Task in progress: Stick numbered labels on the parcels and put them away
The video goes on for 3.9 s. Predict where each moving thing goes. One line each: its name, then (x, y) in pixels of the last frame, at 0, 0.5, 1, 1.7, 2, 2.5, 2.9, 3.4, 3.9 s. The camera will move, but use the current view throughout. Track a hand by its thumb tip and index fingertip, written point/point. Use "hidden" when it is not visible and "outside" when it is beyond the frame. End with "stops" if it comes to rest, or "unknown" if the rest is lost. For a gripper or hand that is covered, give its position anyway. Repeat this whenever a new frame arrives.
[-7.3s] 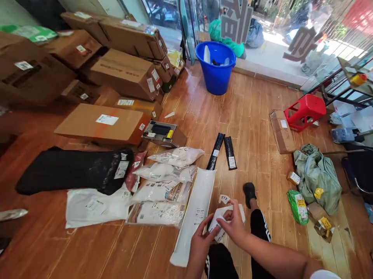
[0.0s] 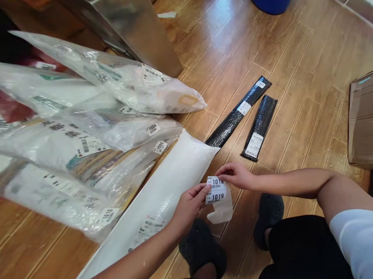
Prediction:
label backing strip: (220, 203) (214, 190) (192, 192) (197, 224) (197, 219) (187, 225) (191, 228) (190, 221) (188, 220)
number label 1018: (216, 184) (220, 166) (268, 101) hidden hidden hidden hidden hidden (248, 125)
number label 1019: (216, 197) (219, 182) (193, 183) (200, 205) (197, 202) (182, 217) (184, 214) stops
left hand: (217, 185)/(216, 185) (217, 180)/(207, 192) (193, 183)/(190, 197) (193, 207)/(197, 217) (191, 207)/(196, 214) (173, 222)/(190, 214) (181, 216)/(192, 211) (185, 210)/(192, 211) (182, 216)/(188, 219)
right hand: (214, 180)/(215, 178) (214, 173)/(219, 171) (271, 100)/(272, 96) (243, 133)/(243, 126) (196, 203)/(200, 200) (180, 212)/(191, 208) (182, 210)/(191, 207) (173, 214)/(172, 208) outside

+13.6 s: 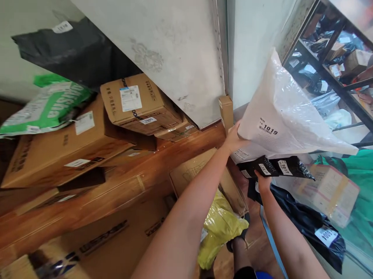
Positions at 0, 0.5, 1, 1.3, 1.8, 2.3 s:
long white bubble mailer: (280, 120) (281, 118) (278, 121) (271, 127) stops
long black bubble parcel: (286, 167) (286, 170) (287, 174) (287, 177) (276, 164) (276, 160)
short black bubble parcel: (256, 168) (257, 172) (258, 176) (258, 179) stops
left hand: (250, 142)/(244, 121) (248, 147)/(235, 135) (247, 155)/(237, 142) (248, 191)/(238, 181) outside/(223, 263) outside/(220, 269)

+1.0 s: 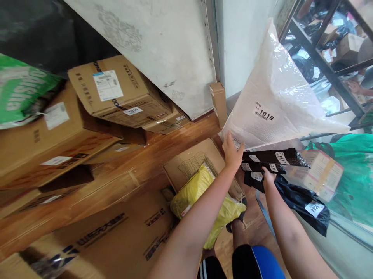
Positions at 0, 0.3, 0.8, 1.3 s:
long white bubble mailer: (271, 105) (265, 111) stops
long black bubble parcel: (280, 160) (280, 162) (270, 151) (269, 147)
left hand: (242, 143)/(230, 131) (243, 177)/(234, 169) (228, 254)/(223, 242) (225, 260)/(220, 246)

